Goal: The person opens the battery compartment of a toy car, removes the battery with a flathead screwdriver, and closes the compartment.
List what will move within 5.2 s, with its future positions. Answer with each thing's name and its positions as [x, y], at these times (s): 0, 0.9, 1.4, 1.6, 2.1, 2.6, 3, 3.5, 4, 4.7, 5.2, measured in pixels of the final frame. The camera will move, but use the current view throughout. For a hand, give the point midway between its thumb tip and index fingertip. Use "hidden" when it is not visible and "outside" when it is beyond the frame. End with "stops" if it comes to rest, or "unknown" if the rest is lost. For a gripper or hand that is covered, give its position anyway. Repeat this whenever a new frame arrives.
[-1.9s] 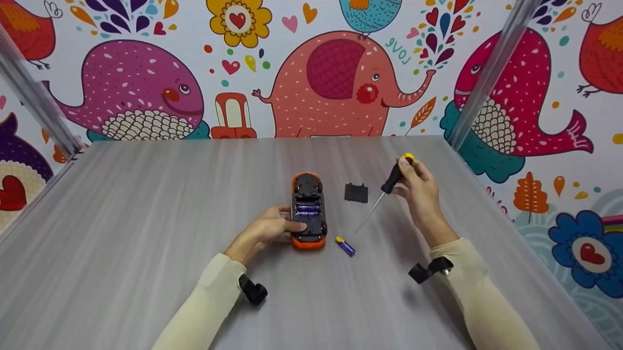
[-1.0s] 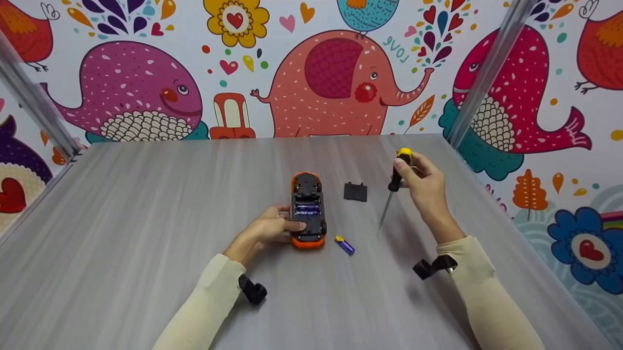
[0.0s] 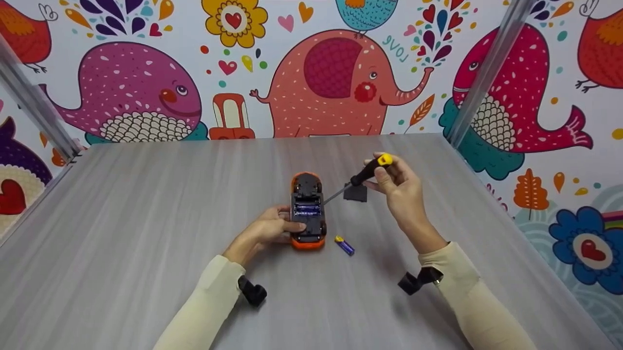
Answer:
black and yellow screwdriver: [357, 180] [351, 184] [351, 185] [359, 183] [364, 184] [364, 182] [357, 188] [354, 191] [365, 195] [395, 172] [418, 168]
right hand: [374, 166] [363, 173] [366, 174] [377, 174] [386, 175] [382, 170] [374, 175] [369, 180] [385, 185] [417, 163] [440, 161]

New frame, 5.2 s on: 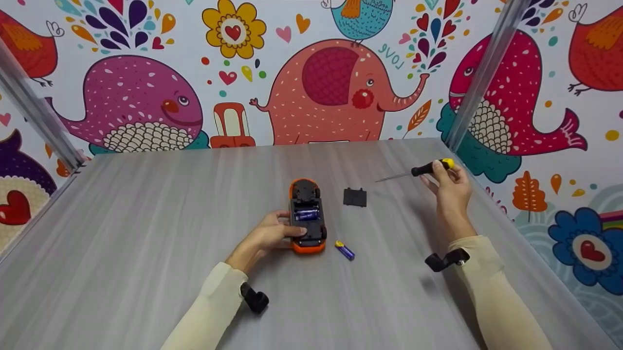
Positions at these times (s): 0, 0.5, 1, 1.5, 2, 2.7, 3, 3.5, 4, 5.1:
orange toy car: [307, 217] [307, 216] [307, 217] [307, 216] [306, 215] [306, 216] [306, 216] [303, 213] [303, 217] [298, 207]
black and yellow screwdriver: [416, 172] [420, 175] [414, 182] [406, 188] [402, 191] stops
purple AA battery: [307, 218] [307, 218] [307, 218] [307, 218] [307, 218] [307, 218] [307, 218] [303, 215] [303, 218] [296, 208]
left hand: [301, 227] [301, 227] [301, 227] [300, 228] [300, 226] [300, 228] [300, 227] [295, 225] [294, 227] [279, 203]
right hand: [437, 165] [438, 174] [429, 191] [420, 199] [410, 203] [409, 206] [399, 201] [360, 205] [326, 191] [325, 189]

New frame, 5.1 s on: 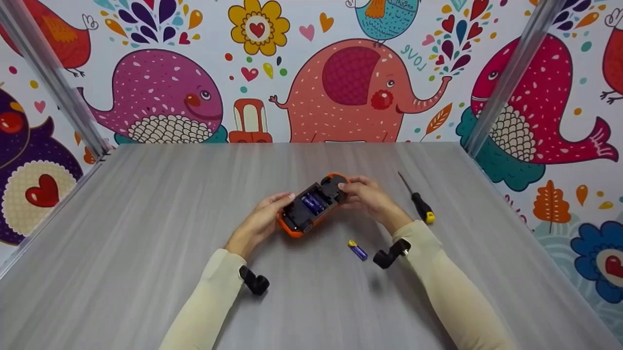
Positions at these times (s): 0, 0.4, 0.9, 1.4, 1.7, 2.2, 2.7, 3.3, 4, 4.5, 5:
orange toy car: [312, 204] [320, 194] [320, 197] [317, 202] [316, 206] [317, 208] stops
right hand: [341, 188] [350, 186] [351, 192] [349, 198] [349, 204] [352, 202] [338, 201] [314, 209] [311, 213] [311, 210] [309, 205]

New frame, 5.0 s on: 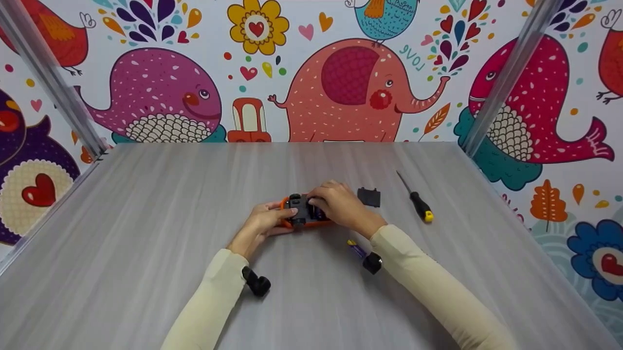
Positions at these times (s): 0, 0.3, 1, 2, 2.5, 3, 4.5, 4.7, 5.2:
purple AA battery: hidden hidden [316, 206] [348, 201] [356, 221] [362, 234] [362, 244] stops
right hand: [308, 204] [310, 201] [313, 199] [347, 196] [352, 217] [356, 233] [338, 219] [332, 215] [321, 212]

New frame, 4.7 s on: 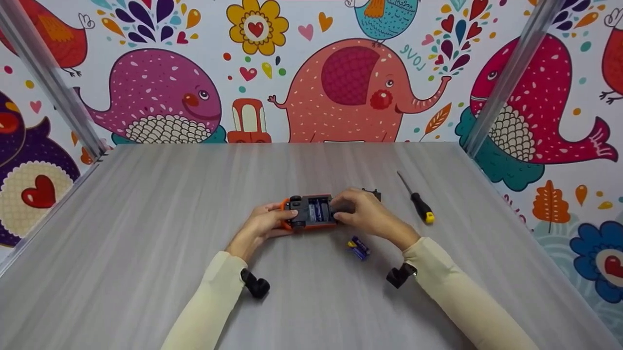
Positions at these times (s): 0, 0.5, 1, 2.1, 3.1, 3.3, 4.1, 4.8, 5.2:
purple AA battery: [318, 210] [318, 210] [318, 210] [318, 210] [319, 212] [320, 210] [329, 207] [360, 216] [364, 224]
right hand: [332, 216] [321, 214] [318, 215] [316, 212] [316, 221] [316, 219] [330, 201] [352, 207] [356, 218]

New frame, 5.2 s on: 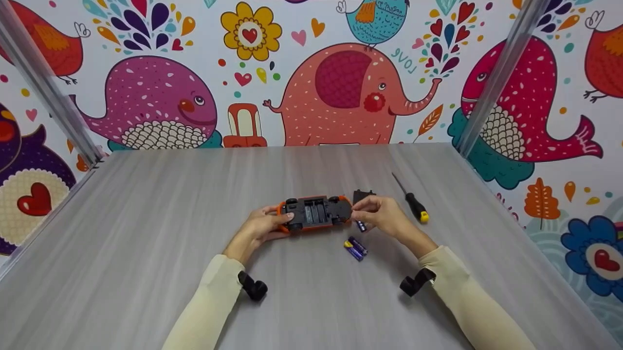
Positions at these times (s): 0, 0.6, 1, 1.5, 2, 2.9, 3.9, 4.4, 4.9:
orange toy car: [314, 213] [315, 213] [315, 213] [315, 213] [315, 213] [314, 211] [320, 195] stops
purple AA battery: [360, 225] [366, 236] [365, 240] stops
left hand: [289, 216] [289, 215] [289, 216] [289, 216] [289, 215] [290, 215] [304, 210] [306, 211] [309, 214]
right hand: [351, 218] [356, 234] [355, 238] [353, 237] [361, 221] [358, 201] [343, 181] [336, 168] [331, 169]

